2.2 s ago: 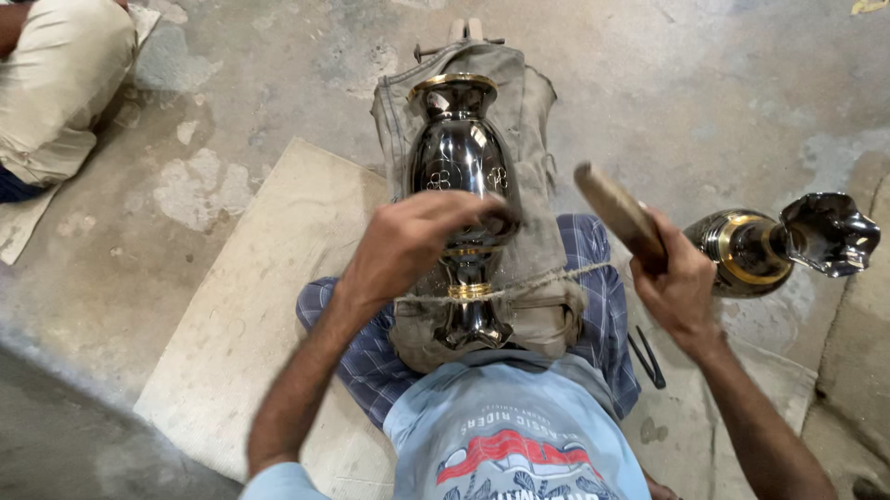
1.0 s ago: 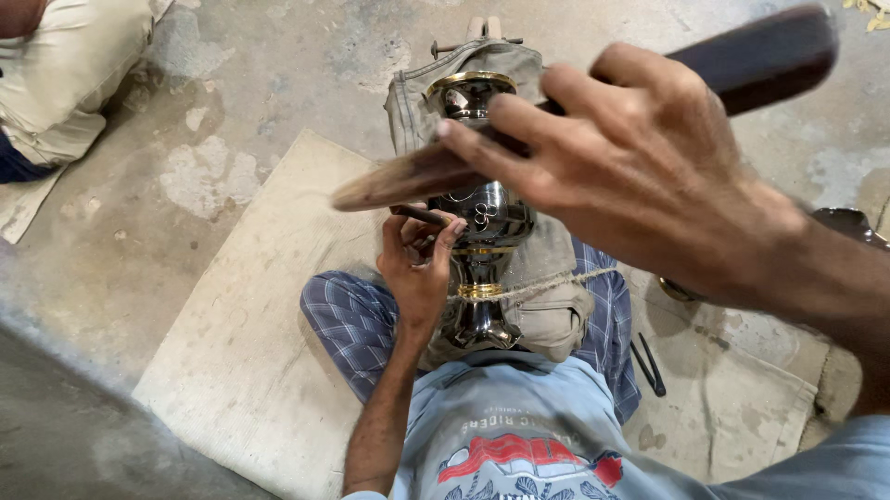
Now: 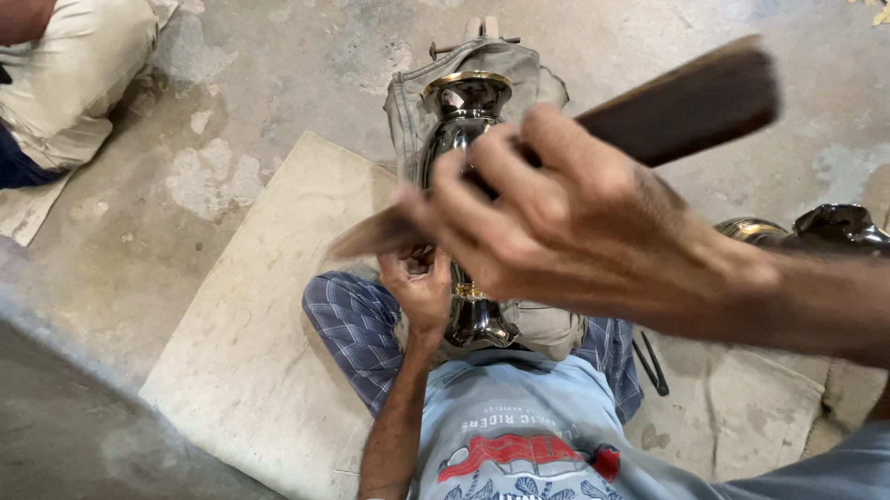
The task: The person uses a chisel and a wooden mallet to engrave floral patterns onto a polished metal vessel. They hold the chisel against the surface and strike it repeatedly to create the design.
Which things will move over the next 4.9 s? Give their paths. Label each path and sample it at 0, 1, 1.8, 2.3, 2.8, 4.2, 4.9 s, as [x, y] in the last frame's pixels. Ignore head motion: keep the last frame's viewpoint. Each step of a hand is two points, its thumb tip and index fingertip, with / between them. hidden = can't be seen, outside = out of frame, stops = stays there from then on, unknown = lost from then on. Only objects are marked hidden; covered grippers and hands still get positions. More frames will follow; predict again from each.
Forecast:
flat wooden mallet stick: [556, 160] [533, 72] [533, 87] [645, 138] [627, 197] [618, 182] [646, 119]
dark metal chisel: [429, 207] [440, 182] [455, 180] [475, 165] [530, 195] [517, 175] [482, 170]
left hand: [443, 235]/[408, 215] [466, 205]/[438, 169] [467, 205]/[451, 163] [473, 194]/[476, 152] [497, 221]/[536, 183] [493, 211]/[516, 169] [476, 206]/[477, 159]
right hand: [463, 206]/[424, 167] [599, 104]/[542, 26] [605, 131]/[570, 58] [651, 188]/[665, 120] [620, 250]/[655, 205] [648, 223]/[652, 177] [670, 160]/[671, 95]

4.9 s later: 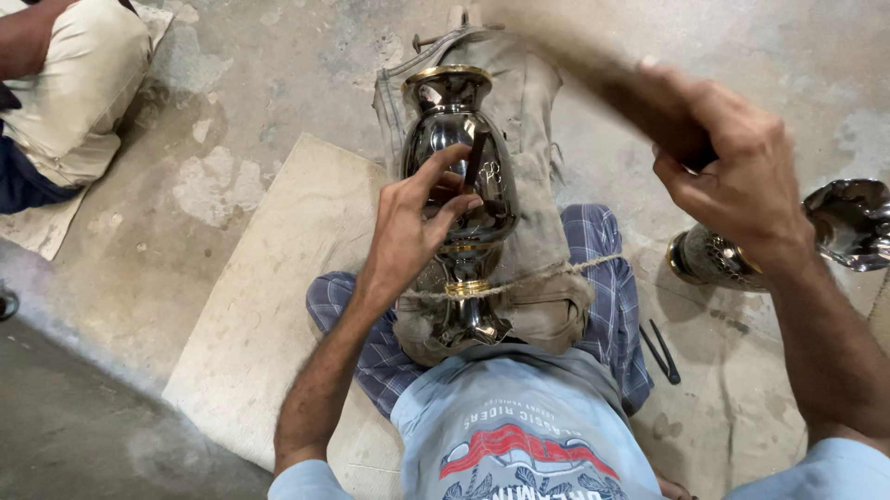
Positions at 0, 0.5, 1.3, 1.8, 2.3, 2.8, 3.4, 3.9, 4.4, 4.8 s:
flat wooden mallet stick: [640, 100] [620, 135] [550, 52] [603, 58] [639, 100] [659, 125] [689, 144] [687, 193] [631, 210] [711, 205]
dark metal chisel: [474, 162] [445, 164] [446, 162] [472, 157] [498, 155] [512, 169] [523, 173] [538, 197] stops
left hand: [470, 200]/[468, 152] [465, 194]/[434, 152] [468, 193]/[442, 151] [473, 192]/[467, 146] [483, 195]/[492, 145] [488, 207]/[509, 156] [490, 206]/[518, 162] [493, 214]/[538, 183] [487, 206]/[535, 183] [481, 210]/[531, 184]
right hand: [668, 141]/[664, 73] [637, 155]/[601, 110] [600, 90]/outside [631, 104]/[618, 25] [651, 152]/[656, 78] [681, 170]/[690, 115] [664, 185]/[689, 149] [643, 224]/[656, 212] [646, 222]/[655, 199] [653, 227]/[679, 198]

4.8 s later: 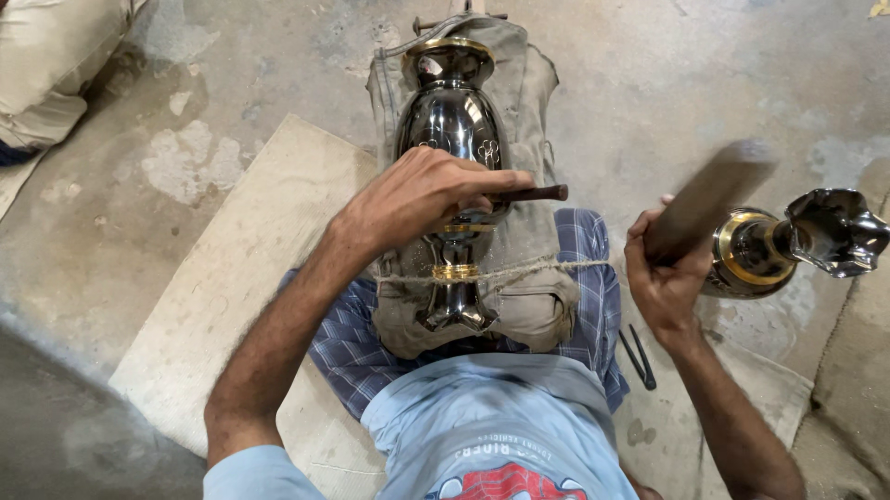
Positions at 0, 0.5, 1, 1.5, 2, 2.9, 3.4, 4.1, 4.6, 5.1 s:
flat wooden mallet stick: [695, 211] [662, 219] [663, 211] [654, 282] [655, 290] [643, 279] [635, 266] [624, 172] [656, 111] [638, 119]
dark metal chisel: [526, 194] [524, 191] [442, 143] [388, 165] [358, 222] [356, 197] [389, 142] [485, 124] [496, 131] [499, 133]
left hand: [470, 202]/[523, 178] [466, 191]/[526, 175] [445, 161]/[442, 121] [412, 190]/[384, 145] [383, 245]/[354, 207] [381, 225]/[353, 185] [407, 180]/[383, 124] [467, 171]/[483, 110] [473, 174]/[495, 114] [477, 174]/[498, 120]
right hand: [638, 231]/[665, 202] [645, 235]/[657, 222] [628, 264]/[637, 237] [576, 283]/[594, 278] [581, 288]/[597, 285] [570, 283]/[586, 278] [567, 276]/[581, 269] [606, 231]/[626, 185] [655, 168]/[680, 115] [672, 164]/[672, 96]

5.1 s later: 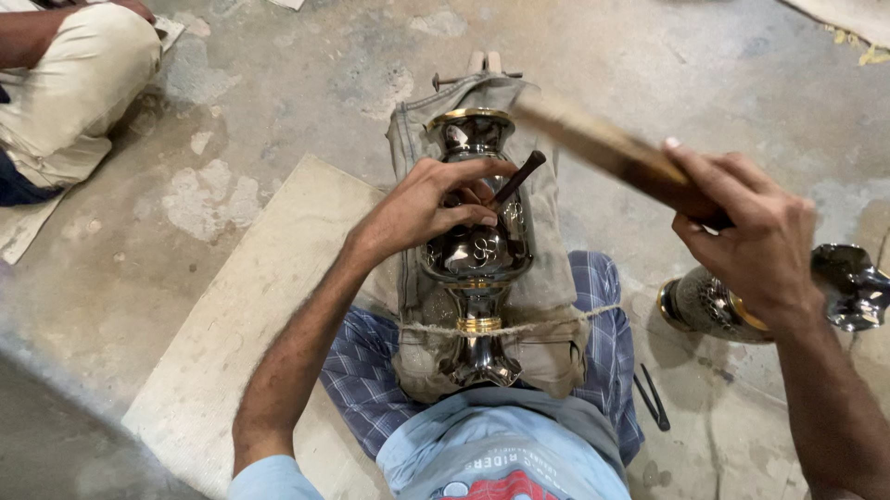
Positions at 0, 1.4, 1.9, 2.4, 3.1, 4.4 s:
flat wooden mallet stick: [647, 169] [654, 147] [663, 137] [655, 160] [568, 306] [511, 372]
dark metal chisel: [515, 182] [495, 175] [481, 176] [385, 214] [394, 290] [412, 283]
left hand: [493, 220]/[513, 170] [488, 217]/[488, 159] [484, 217]/[477, 163] [414, 235]/[386, 204] [424, 306]/[396, 281] [438, 284]/[406, 263]
right hand: [680, 212]/[680, 151] [686, 181]/[653, 123] [697, 171]/[661, 116] [663, 241]/[662, 201] [549, 356]/[551, 318] [530, 372]/[523, 346]

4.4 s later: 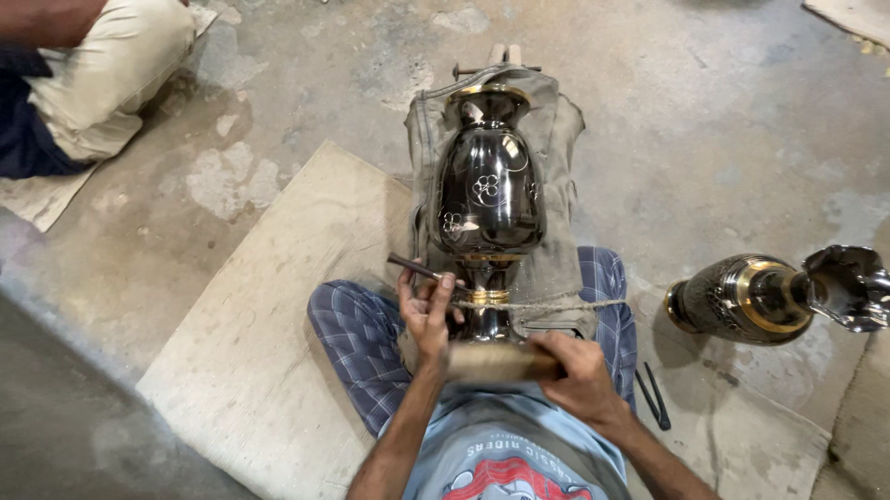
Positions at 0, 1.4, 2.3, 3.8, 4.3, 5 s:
flat wooden mallet stick: [515, 362] [634, 190] [669, 166] [646, 162] [619, 149] [561, 154]
dark metal chisel: [421, 269] [499, 168] [507, 185] [506, 192] [479, 196] [456, 210]
left hand: [446, 271]/[417, 250] [500, 208]/[495, 155] [498, 210]/[508, 171] [495, 221]/[502, 183] [481, 221]/[474, 187] [476, 226]/[455, 201]
right hand: [533, 364]/[527, 338] [663, 232]/[652, 180] [684, 184]/[672, 131] [671, 200]/[672, 124] [659, 185]/[630, 117] [591, 165]/[526, 110]

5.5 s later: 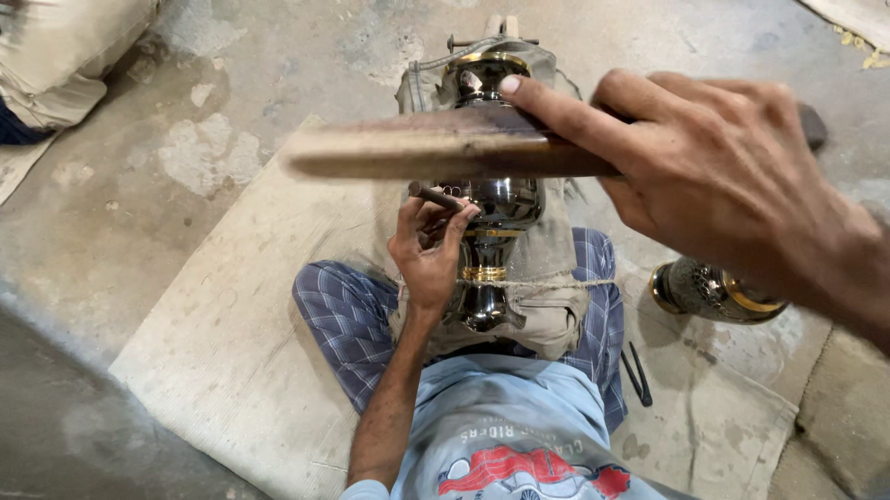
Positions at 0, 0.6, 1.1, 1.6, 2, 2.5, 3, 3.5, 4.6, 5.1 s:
flat wooden mallet stick: [556, 143] [656, 110] [651, 78] [641, 82] [618, 76] [606, 96] [593, 104] [646, 124] [603, 139] [628, 158]
dark metal chisel: [439, 199] [452, 153] [459, 154] [460, 160] [457, 166] [454, 170] [453, 176] [457, 181] [476, 179] [500, 184]
left hand: [465, 208]/[445, 191] [471, 182]/[450, 146] [477, 187]/[452, 141] [477, 191]/[455, 152] [476, 194]/[448, 153] [474, 196]/[447, 158] [473, 197]/[449, 162] [474, 198]/[449, 165] [477, 206]/[471, 170] [488, 212]/[495, 173]
right hand: [588, 146]/[513, 83] [698, 139]/[652, 50] [677, 101]/[637, 38] [640, 78]/[578, 44] [652, 108]/[593, 31] [639, 126]/[580, 59] [622, 121]/[552, 60] [633, 127]/[559, 84] [634, 160]/[617, 94] [651, 182]/[655, 120]

